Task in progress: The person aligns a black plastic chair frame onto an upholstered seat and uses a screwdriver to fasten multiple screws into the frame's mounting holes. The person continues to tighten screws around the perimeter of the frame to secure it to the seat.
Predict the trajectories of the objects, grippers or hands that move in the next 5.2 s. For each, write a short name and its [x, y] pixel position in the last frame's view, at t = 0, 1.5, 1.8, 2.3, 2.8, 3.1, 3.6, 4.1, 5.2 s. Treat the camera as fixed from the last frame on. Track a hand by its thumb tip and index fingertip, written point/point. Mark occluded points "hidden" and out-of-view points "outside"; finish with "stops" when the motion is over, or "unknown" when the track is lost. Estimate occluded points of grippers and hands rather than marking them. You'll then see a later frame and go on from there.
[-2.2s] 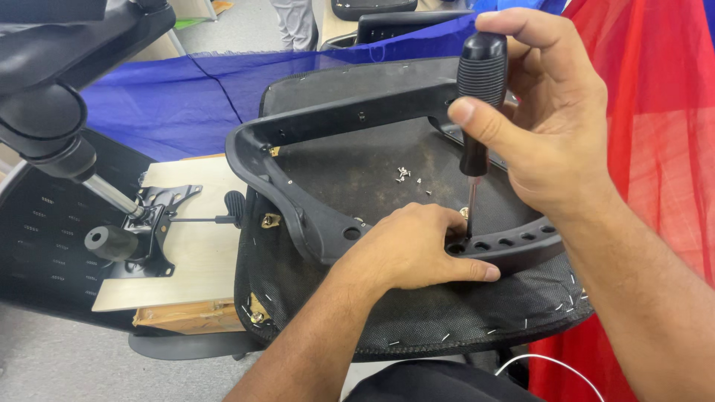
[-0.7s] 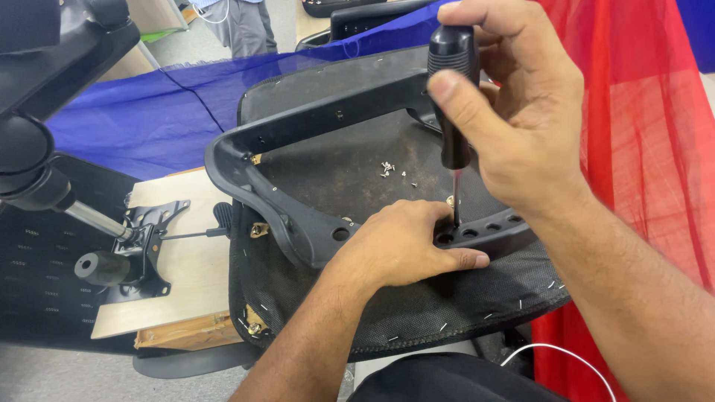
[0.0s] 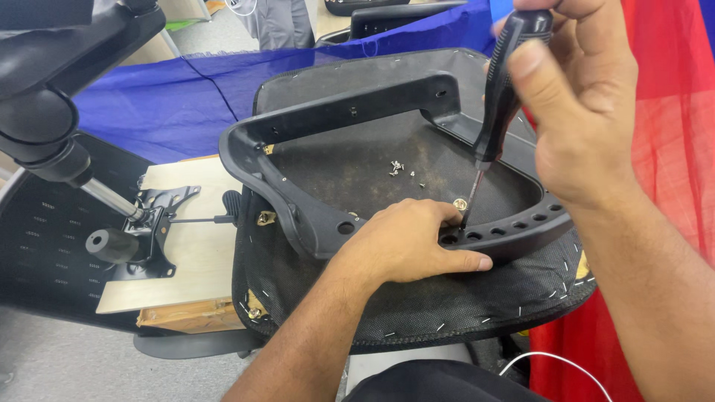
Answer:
black-handled screwdriver: [496, 123] [506, 124] [508, 125] [590, 103] [579, 141] [578, 142] [575, 144] [573, 143] [569, 137]
black plastic chair armrest frame: [366, 108] [368, 110] [369, 109] [368, 111] [368, 111] [368, 111] [368, 111] [368, 111] [334, 117]
left hand: [486, 269]/[454, 230] [489, 259]/[459, 232] [449, 228]/[463, 219] [461, 225]/[461, 220] [466, 224]/[451, 220] [465, 214]/[449, 212] [414, 192]/[407, 186] [415, 190]/[408, 179] [284, 199]/[203, 185]
right hand: [525, 55]/[533, 24] [500, 85]/[557, 10] [515, 82]/outside [616, 58]/[697, 7] [629, 92]/[674, 76] [622, 97]/[674, 75] [614, 99]/[670, 73] [611, 99]/[668, 73] [589, 99]/[637, 59]

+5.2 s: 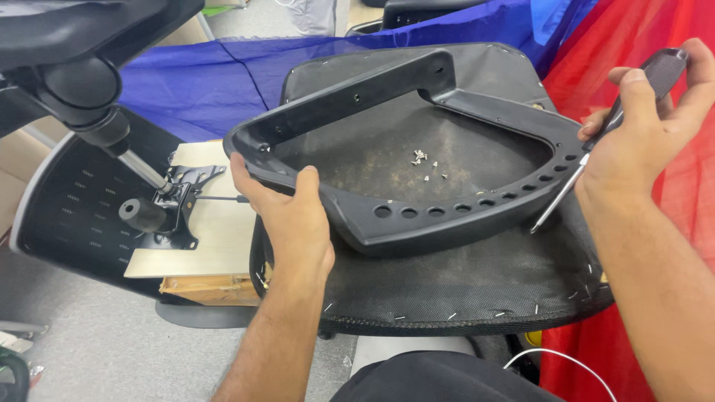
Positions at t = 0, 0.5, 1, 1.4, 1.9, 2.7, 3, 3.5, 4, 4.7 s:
black-handled screwdriver: [607, 132] [616, 87] [462, 97] [452, 111] [421, 118] [428, 113] [445, 110] stops
black plastic chair armrest frame: [366, 96] [357, 112] stops
left hand: [312, 171]/[236, 153] [335, 212]/[276, 201] [400, 187]/[401, 181] [410, 205]/[421, 206] [411, 207]/[424, 207] [422, 206]/[426, 200] [425, 206]/[423, 199] [403, 209]/[421, 202] stops
right hand: [632, 93]/[690, 53] [642, 27]/[649, 4] [473, 61]/outside [457, 83]/[495, 8] [414, 104]/[431, 3] [424, 98]/[440, 3] [436, 81]/outside [433, 79]/outside [436, 77]/[445, 1] [450, 55]/[455, 4]

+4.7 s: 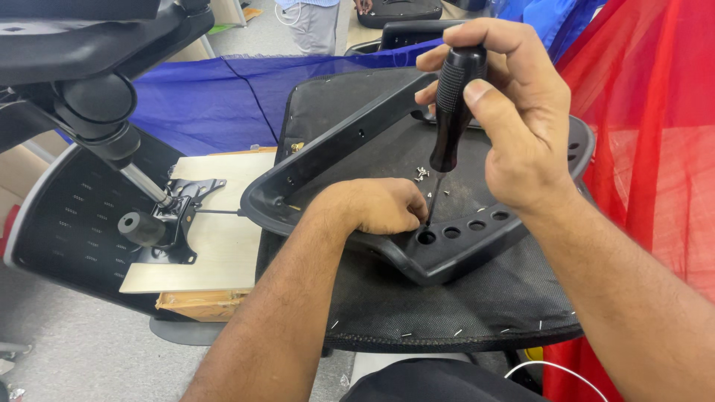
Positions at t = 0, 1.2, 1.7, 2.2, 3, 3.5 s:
right hand: [455, 86]/[458, 41] [419, 135]/[434, 48] [422, 126]/[437, 47] [434, 123]/[450, 48] [453, 109]/[466, 39] [442, 110]/[472, 26]

